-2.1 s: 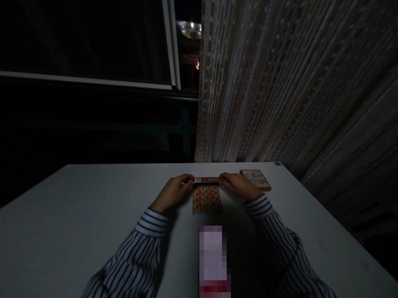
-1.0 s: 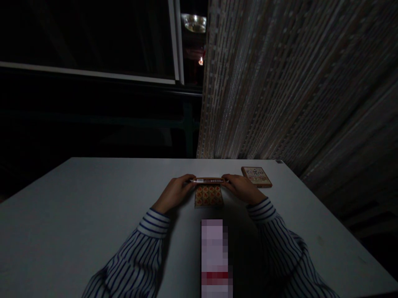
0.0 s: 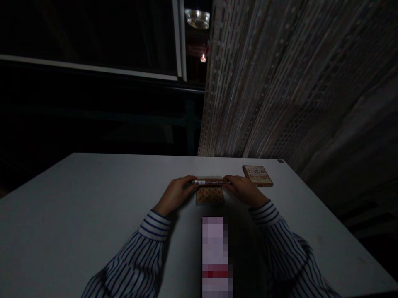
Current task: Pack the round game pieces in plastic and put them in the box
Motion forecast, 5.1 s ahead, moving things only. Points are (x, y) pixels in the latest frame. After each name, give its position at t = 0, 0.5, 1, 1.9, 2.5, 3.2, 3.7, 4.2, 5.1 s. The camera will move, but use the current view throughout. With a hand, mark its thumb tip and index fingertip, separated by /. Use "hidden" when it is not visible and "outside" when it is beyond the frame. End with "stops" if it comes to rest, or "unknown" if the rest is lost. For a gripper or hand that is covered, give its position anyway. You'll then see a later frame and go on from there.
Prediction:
printed chess box lid: (210, 180) (210, 181) (211, 183) (211, 184) (210, 185) stops
left hand: (198, 184)/(199, 180) (199, 189)/(201, 183) (199, 192)/(201, 185) (198, 195)/(200, 187) (197, 198)/(200, 189) (196, 200)/(199, 193) (197, 202)/(201, 193) (197, 203)/(201, 195) (198, 205)/(202, 199)
right hand: (225, 186)/(223, 180) (225, 188)/(223, 183) (226, 192)/(224, 185) (227, 196)/(224, 188) (227, 198)/(224, 191) (228, 201)/(225, 195) (227, 202)/(225, 198) stops

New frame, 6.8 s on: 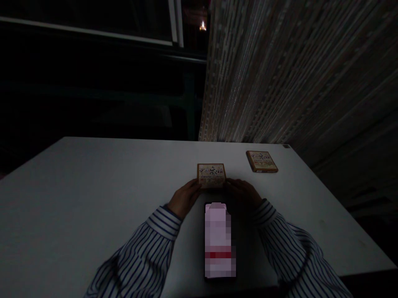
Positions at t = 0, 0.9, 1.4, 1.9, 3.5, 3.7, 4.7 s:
left hand: (200, 192)/(203, 185) (207, 180)/(206, 168) (208, 182)/(207, 171) (205, 173)/(208, 167) (199, 173)/(203, 176) (199, 171)/(201, 178) (205, 172)/(203, 170)
right hand: (231, 190)/(224, 184) (218, 183)/(216, 170) (215, 183)/(213, 170) (210, 177)/(207, 166) (224, 177)/(220, 175) stops

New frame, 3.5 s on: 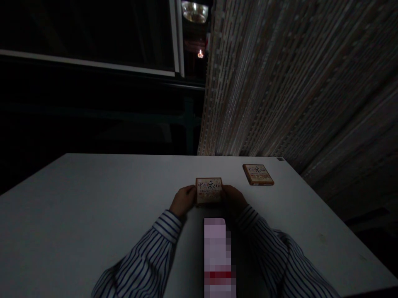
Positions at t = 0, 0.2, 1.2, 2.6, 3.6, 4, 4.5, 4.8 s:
printed chess box lid: (209, 190) (210, 191) (210, 189) (208, 187) (206, 187) (210, 192) (212, 198) (218, 199)
left hand: (198, 188)/(202, 191) (198, 186)/(200, 192) (204, 187)/(202, 184) (199, 185)/(203, 185) (198, 191)/(200, 186) (202, 196)/(203, 192) (202, 191)/(205, 191) (207, 191)/(209, 193)
right hand: (223, 191)/(219, 189) (223, 191)/(220, 190) (223, 191)/(221, 189) (221, 183)/(215, 187) (220, 195)/(216, 196) (222, 188)/(219, 190) (226, 195)/(222, 196) (232, 195)/(226, 195)

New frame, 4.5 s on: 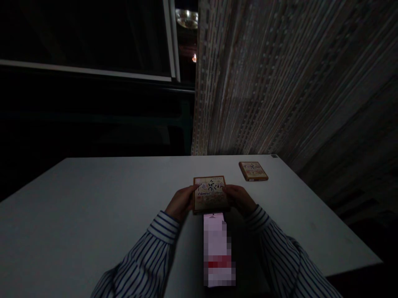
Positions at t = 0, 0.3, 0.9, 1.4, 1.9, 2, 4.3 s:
printed chess box lid: (210, 193) (216, 193) (226, 191) (238, 192) (252, 193) (255, 193) (268, 193)
left hand: (200, 187)/(203, 187) (205, 187)/(207, 188) (214, 185)/(219, 187) (226, 189)/(229, 188) (243, 190)/(237, 188) (246, 190)/(239, 188) unknown
right hand: (222, 189)/(219, 191) (228, 188)/(223, 189) (241, 191)/(239, 188) (254, 192)/(250, 188) (268, 193)/(264, 190) (270, 193)/(267, 190) (281, 197)/(277, 188)

